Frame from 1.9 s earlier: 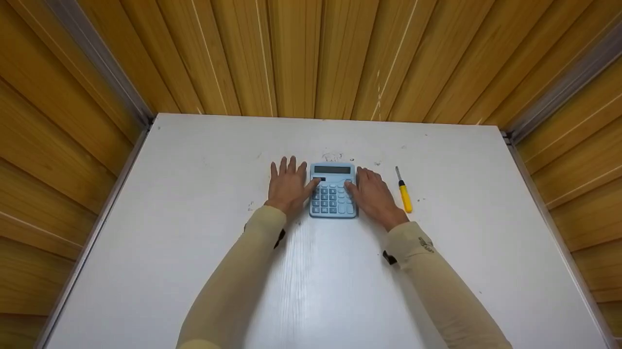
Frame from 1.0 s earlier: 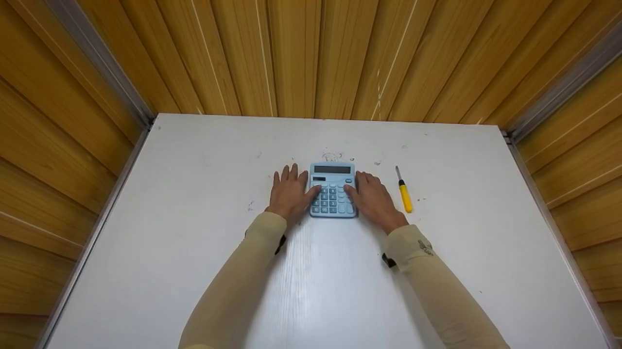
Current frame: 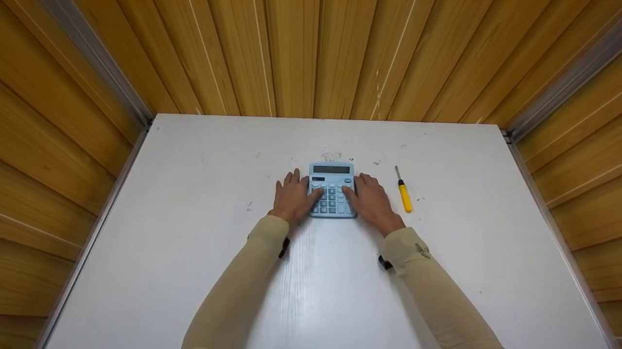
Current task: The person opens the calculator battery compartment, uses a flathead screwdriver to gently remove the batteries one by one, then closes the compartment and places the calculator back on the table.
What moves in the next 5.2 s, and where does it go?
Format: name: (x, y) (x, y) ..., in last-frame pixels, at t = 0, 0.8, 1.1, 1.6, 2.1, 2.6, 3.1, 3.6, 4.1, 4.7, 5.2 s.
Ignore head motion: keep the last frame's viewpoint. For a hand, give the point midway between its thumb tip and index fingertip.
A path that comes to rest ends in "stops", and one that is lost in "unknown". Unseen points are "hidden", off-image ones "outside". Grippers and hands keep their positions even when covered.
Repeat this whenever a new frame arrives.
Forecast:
light blue calculator: (332, 190) (331, 188) (331, 187) (333, 185) (333, 182) (333, 182) (331, 184) (331, 181) (331, 177) (335, 173) (335, 179)
left hand: (320, 186) (320, 184) (321, 181) (322, 177) (319, 172) (319, 169) (317, 171) (318, 166) (317, 165) (322, 172) (324, 180)
right hand: (355, 186) (353, 183) (352, 180) (356, 177) (356, 172) (358, 171) (359, 174) (358, 171) (357, 171) (356, 177) (354, 182)

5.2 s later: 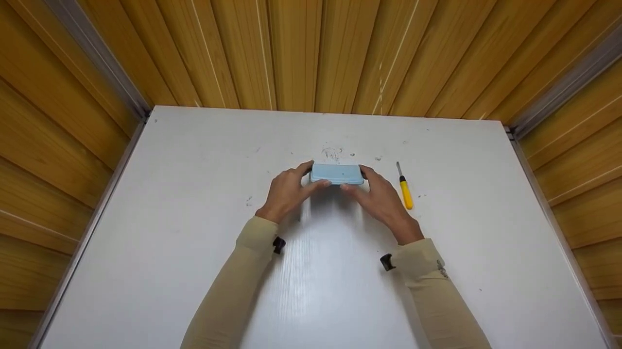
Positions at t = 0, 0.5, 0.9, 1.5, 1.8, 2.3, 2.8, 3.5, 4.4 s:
light blue calculator: (336, 174) (336, 179) (336, 182) (335, 184) (334, 185) (331, 188) stops
left hand: (325, 175) (327, 181) (327, 185) (326, 191) (325, 192) (323, 196) (321, 190) (320, 193) (324, 195)
right hand: (355, 178) (355, 184) (356, 189) (356, 196) (355, 197) (352, 199) (352, 195) (339, 192) (334, 195)

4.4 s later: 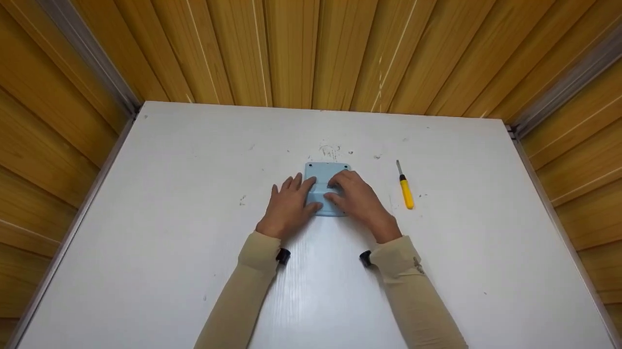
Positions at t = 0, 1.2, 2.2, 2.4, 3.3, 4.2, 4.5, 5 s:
light blue battery cover: (325, 192) (326, 192) (326, 193) (325, 193) (323, 192) (324, 192) (331, 187) (346, 184)
right hand: (332, 194) (333, 194) (331, 194) (331, 193) (331, 192) (333, 191) (339, 188) (355, 182)

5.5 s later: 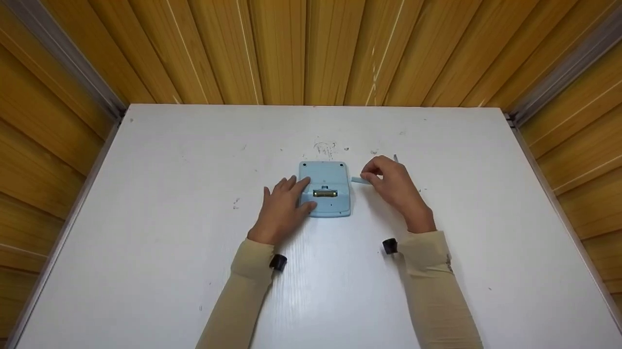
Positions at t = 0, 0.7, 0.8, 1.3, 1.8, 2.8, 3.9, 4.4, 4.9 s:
yellow-handled screwdriver: (397, 160) (397, 160) (397, 160) (397, 160) (397, 160) hidden (408, 181) stops
right hand: (369, 179) (371, 184) (371, 185) (372, 186) (371, 187) (382, 173) (408, 182) (409, 191) (414, 192)

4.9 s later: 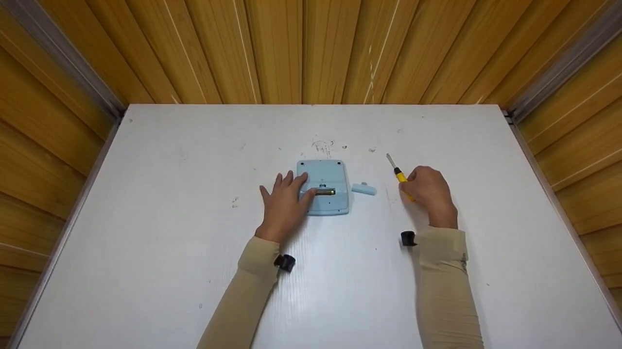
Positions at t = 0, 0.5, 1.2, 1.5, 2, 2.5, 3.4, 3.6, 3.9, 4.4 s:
yellow-handled screwdriver: (401, 177) (403, 173) (414, 159) (416, 156) (412, 154) (407, 156) (389, 154) (386, 154) (379, 156) (369, 161)
right hand: (412, 189) (415, 184) (424, 161) (424, 156) (419, 148) (415, 146) (399, 144) (396, 145) (387, 148) (376, 152)

